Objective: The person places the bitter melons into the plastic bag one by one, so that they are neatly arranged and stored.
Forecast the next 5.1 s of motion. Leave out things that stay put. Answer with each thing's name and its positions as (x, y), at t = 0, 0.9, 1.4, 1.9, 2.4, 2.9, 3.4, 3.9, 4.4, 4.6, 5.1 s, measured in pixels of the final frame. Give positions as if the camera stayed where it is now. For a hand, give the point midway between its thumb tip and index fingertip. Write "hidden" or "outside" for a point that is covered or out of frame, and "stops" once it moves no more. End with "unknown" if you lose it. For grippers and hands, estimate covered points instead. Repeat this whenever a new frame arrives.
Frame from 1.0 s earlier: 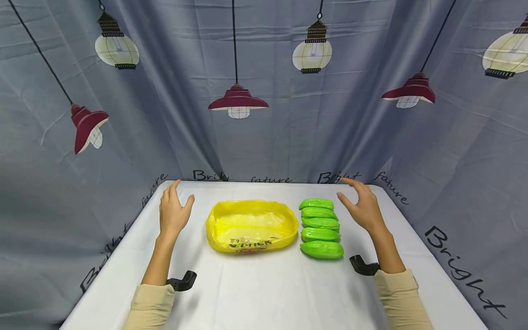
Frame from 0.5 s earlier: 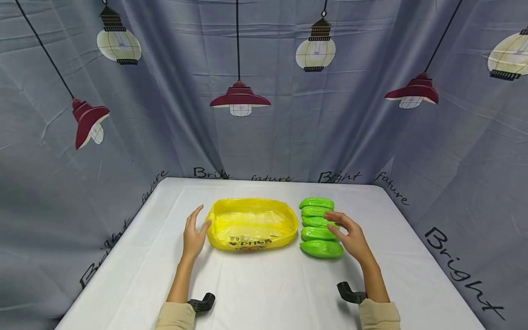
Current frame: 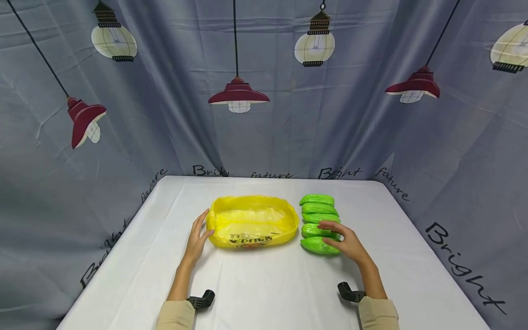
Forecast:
green bitter melon: (321, 246) (321, 245) (322, 246) (322, 249) (321, 250) (321, 251) (321, 248) (314, 221) (293, 208) (281, 209) (255, 211)
right hand: (327, 232) (326, 241) (326, 243) (324, 248) (322, 249) (326, 249) (327, 246) (322, 218) (299, 208) (286, 208) (260, 209)

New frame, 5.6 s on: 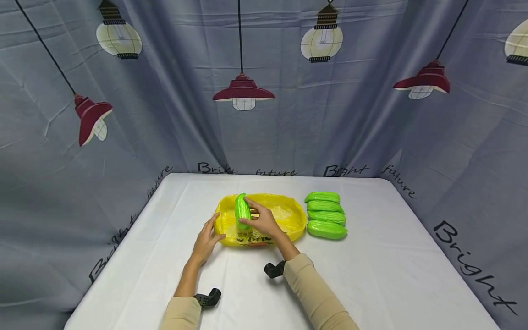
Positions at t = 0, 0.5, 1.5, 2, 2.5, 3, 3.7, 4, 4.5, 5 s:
green bitter melon: (243, 212) (236, 214) (233, 222) stops
right hand: (246, 209) (239, 211) (236, 219) (235, 222) (233, 222) (231, 221) (233, 220) (238, 215) (268, 204) (310, 202)

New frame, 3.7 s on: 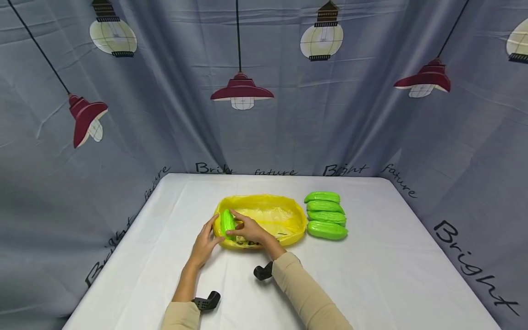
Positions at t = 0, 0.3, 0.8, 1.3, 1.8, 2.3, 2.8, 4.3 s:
green bitter melon: (327, 230) (327, 230) (327, 230) (327, 230) (327, 230) (327, 231) (328, 234) (328, 242)
right hand: (232, 221) (238, 216) (268, 205) (311, 203) (328, 215) (329, 220) (328, 230) (329, 239)

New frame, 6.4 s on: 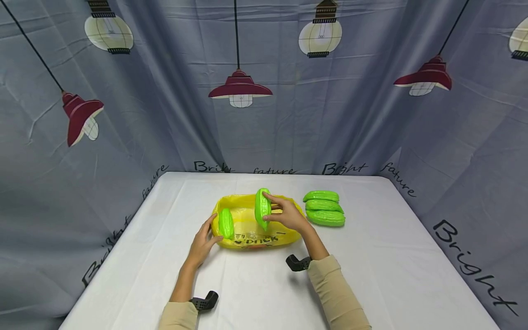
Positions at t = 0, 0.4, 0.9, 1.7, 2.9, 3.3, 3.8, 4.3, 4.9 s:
green bitter melon: (263, 209) (249, 216) (240, 222) stops
right hand: (268, 206) (253, 212) (243, 217) (243, 219) (269, 201) (302, 197) (327, 209) (330, 215) (329, 218)

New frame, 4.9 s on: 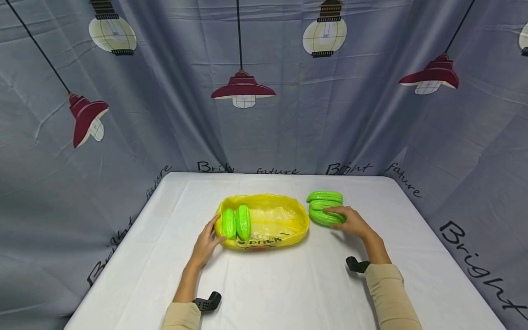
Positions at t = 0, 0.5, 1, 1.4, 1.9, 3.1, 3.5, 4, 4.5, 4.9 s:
green bitter melon: (328, 218) (328, 221) (329, 224) (328, 225) (324, 218) (266, 208) (261, 215) (258, 223) stops
right hand: (333, 219) (331, 224) (333, 227) (330, 228) (328, 219) (270, 211) (264, 218) (261, 222) stops

